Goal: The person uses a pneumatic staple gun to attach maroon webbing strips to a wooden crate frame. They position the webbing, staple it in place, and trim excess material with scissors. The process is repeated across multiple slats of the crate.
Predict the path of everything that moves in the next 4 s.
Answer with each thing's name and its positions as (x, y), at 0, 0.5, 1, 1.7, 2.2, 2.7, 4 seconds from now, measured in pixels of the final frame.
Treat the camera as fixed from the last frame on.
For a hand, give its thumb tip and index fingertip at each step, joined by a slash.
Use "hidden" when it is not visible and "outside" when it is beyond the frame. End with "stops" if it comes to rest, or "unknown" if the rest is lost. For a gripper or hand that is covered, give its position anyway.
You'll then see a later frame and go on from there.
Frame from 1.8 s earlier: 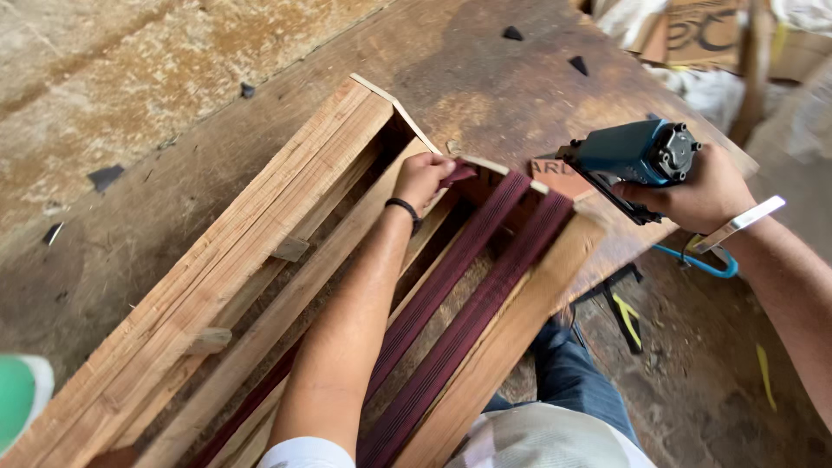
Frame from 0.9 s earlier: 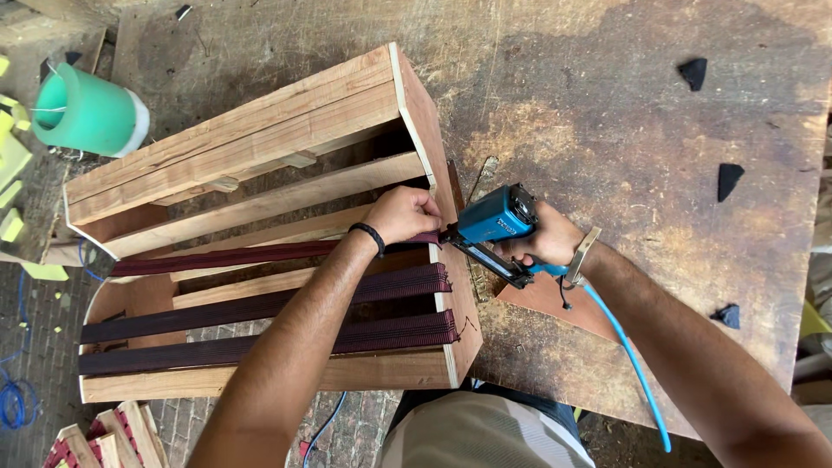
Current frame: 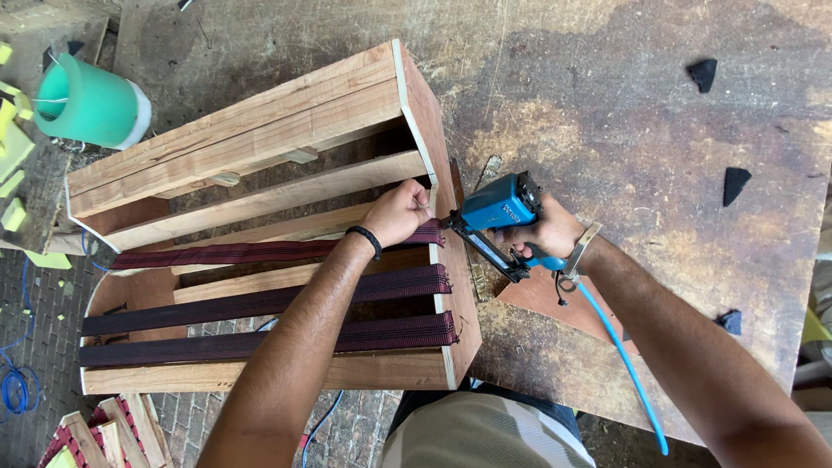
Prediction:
blue pneumatic staple gun: (501, 217) (501, 214) (519, 225) (457, 463) outside outside (41, 375)
maroon webbing strip: (266, 251) (264, 250) (230, 274) (58, 393) outside (40, 368) outside
left hand: (431, 213)/(423, 203) (427, 213)/(419, 206) (418, 235)/(401, 228) (245, 317)/(249, 323) (136, 346)/(143, 348) (116, 332)/(122, 341) (82, 322)/(82, 331)
right hand: (504, 241)/(499, 232) (499, 238)/(497, 230) (512, 250)/(509, 230) (419, 467)/(457, 467) outside outside (42, 361)/(47, 365)

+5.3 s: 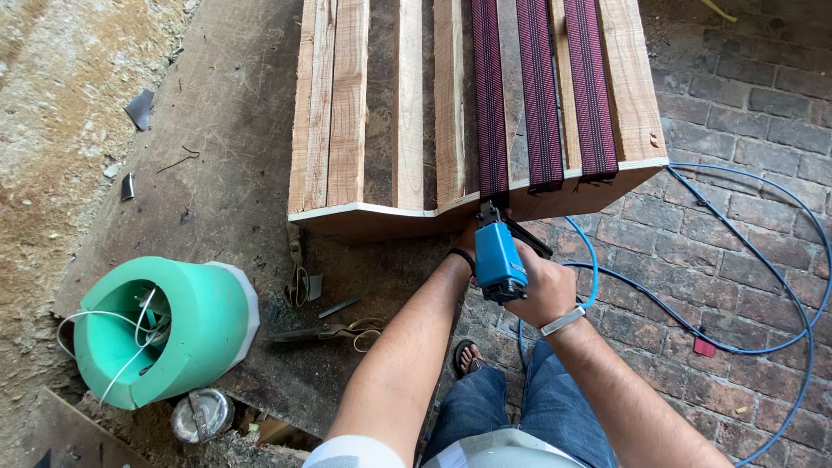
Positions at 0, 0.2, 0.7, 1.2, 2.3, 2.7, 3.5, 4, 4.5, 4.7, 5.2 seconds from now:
blue pneumatic staple gun: (499, 257) (497, 259) (505, 262) (515, 265) (549, 118) stops
brass-handled scissors: (338, 333) (338, 333) (338, 333) (338, 333) (335, 340) (339, 335) (506, 226) (613, 191) (582, 197) (487, 264) (363, 308)
maroon webbing strip: (489, 91) (493, 94) (491, 94) (495, 97) (497, 31) (497, 31) (476, 26) (478, 39) (483, 15) stops
maroon webbing strip: hidden hidden hidden hidden hidden hidden hidden hidden (491, 257) (432, 304) (392, 358)
left hand: (500, 218)/(509, 215) (500, 211)/(510, 212) (505, 226)/(509, 226) (503, 231)/(501, 235) (351, 312)/(312, 329) (369, 334)/(351, 337) (523, 249)/(501, 232) (498, 223)/(501, 228) (491, 246)/(496, 247) (414, 287)/(422, 288) (379, 340)/(387, 342)
right hand: (506, 292)/(511, 241) (504, 291)/(510, 240) (506, 289)/(518, 243) (508, 289)/(527, 243) (568, 153)/(562, 116) (541, 264)/(532, 253) (539, 271)/(546, 259) (633, 203)/(686, 195) (606, 221)/(629, 215) (518, 283)/(542, 281) (395, 299)/(386, 291)

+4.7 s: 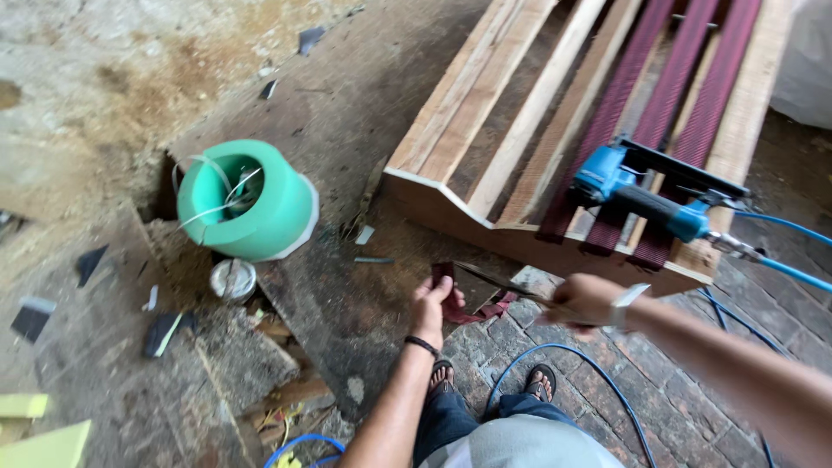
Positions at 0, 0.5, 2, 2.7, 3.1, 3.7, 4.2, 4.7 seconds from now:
blue pneumatic staple gun: (643, 195) (643, 195) outside outside outside outside outside outside
brass-handled scissors: (520, 290) (389, 272) hidden hidden hidden hidden hidden hidden
maroon webbing strip: (455, 299) (400, 321) outside (590, 61) (620, 26) (613, 24) (616, 35) (612, 71)
left hand: (447, 277)/(454, 281) (397, 301)/(403, 307) outside outside outside outside outside (623, 46)/(617, 62)
right hand: (539, 319)/(561, 330) (425, 281)/(421, 271) outside outside outside outside outside outside

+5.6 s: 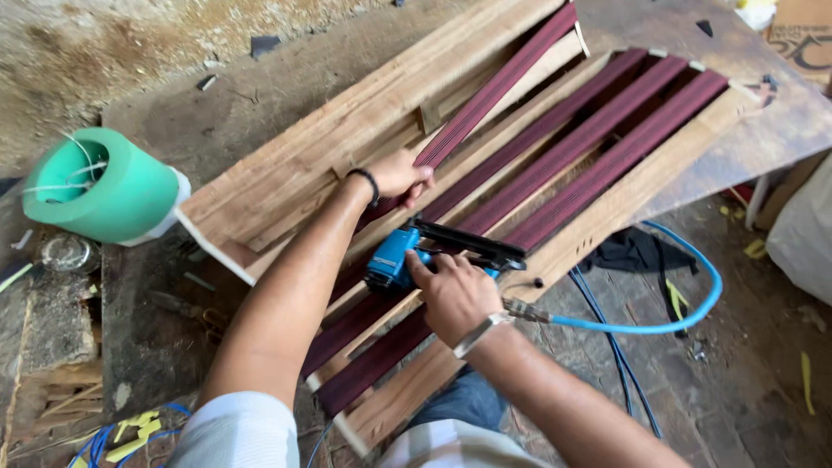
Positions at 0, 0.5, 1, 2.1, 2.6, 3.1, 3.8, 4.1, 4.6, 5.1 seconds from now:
blue pneumatic staple gun: (435, 263) (379, 297) (416, 306) (432, 302) (368, 308) (309, 297) (302, 292) (309, 289) (310, 290) (372, 299)
maroon webbing strip: (442, 146) (388, 170) (224, 169) (228, 168) (246, 169) (247, 176) (252, 176) (254, 174) (252, 174) (222, 173)
left hand: (432, 173)/(431, 188) (382, 206)/(380, 223) (243, 255)/(237, 270) (237, 250)/(239, 260) (256, 245)/(250, 256) (257, 243)/(253, 254) (257, 240)/(260, 250) (258, 239)/(260, 249) (260, 241)/(258, 250) (242, 248)/(238, 261)
right hand: (436, 296)/(410, 250) (301, 344)/(315, 285) (284, 351)/(310, 274) (283, 359)/(328, 267) (238, 338)/(269, 282) (215, 308)/(225, 266) (198, 305)/(212, 268) (207, 300)/(224, 276) (208, 305)/(220, 267) (238, 311)/(262, 274)

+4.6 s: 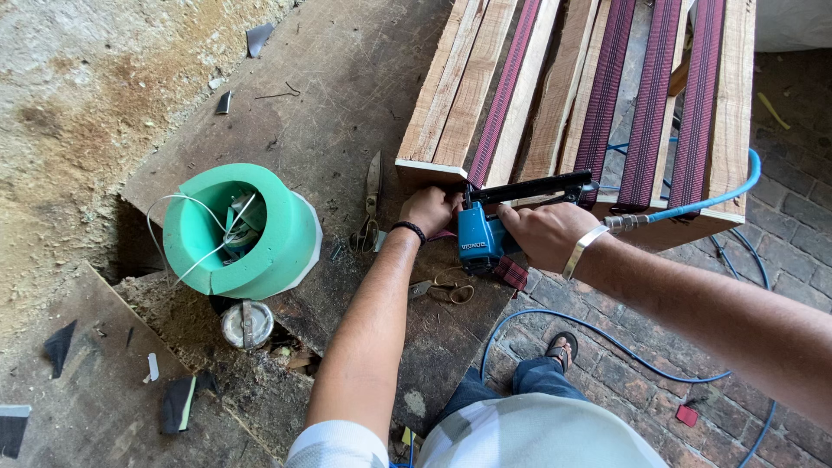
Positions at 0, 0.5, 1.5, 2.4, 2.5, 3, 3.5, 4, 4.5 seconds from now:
blue pneumatic staple gun: (502, 225) (578, 183) (568, 174) stops
brass-handled scissors: (435, 287) (435, 287) (431, 297) (597, 277) (593, 279) (515, 239) (500, 235) (507, 237) (466, 316)
maroon webbing strip: (506, 88) (503, 89) (528, 86) (514, 89) (513, 86) (507, 87) (495, 93) (502, 67) (502, 67)
maroon webbing offcut: hidden hidden hidden hidden hidden hidden hidden (493, 274) (359, 269)
left hand: (463, 195)/(454, 211) (463, 203)/(457, 224) (405, 309)/(405, 297) (486, 210)/(443, 202) (470, 210)/(448, 207) (455, 212)/(455, 215) (456, 211)/(452, 216) (440, 228)/(446, 230) (218, 212)/(222, 209)
right hand: (525, 238)/(508, 202) (571, 213)/(569, 168) (569, 198)/(571, 175) (608, 310)/(610, 293) (594, 315)/(592, 310) (536, 269)/(534, 273) (521, 271)/(523, 272) (523, 277)/(527, 277) (494, 343)/(498, 326)

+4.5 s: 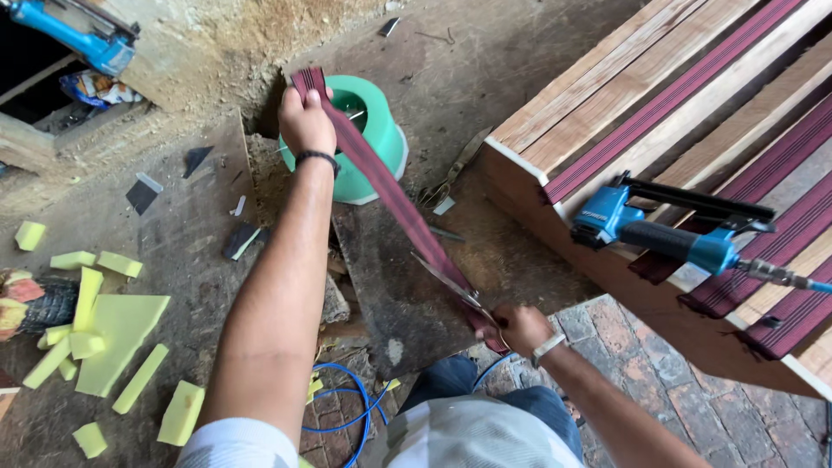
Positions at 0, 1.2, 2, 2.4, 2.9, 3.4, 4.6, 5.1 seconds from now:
blue pneumatic staple gun: (657, 229) (635, 221) outside outside outside outside outside outside
slatted wooden crate frame: (689, 175) (689, 175) (689, 175) (742, 119) (709, 115) (703, 149) outside outside
brass-handled scissors: (468, 296) (618, 233) stops
maroon webbing offcut: (390, 195) (455, 263) stops
left hand: (312, 92)/(317, 92) (509, 223)/(499, 198) (706, 140)/(702, 117) (823, 96)/(781, 84) (775, 97)/(723, 110) (747, 105)/(698, 132) (744, 21)/(696, 5) outside
right hand: (476, 333)/(493, 325) (647, 253)/(668, 222) outside outside outside outside outside outside

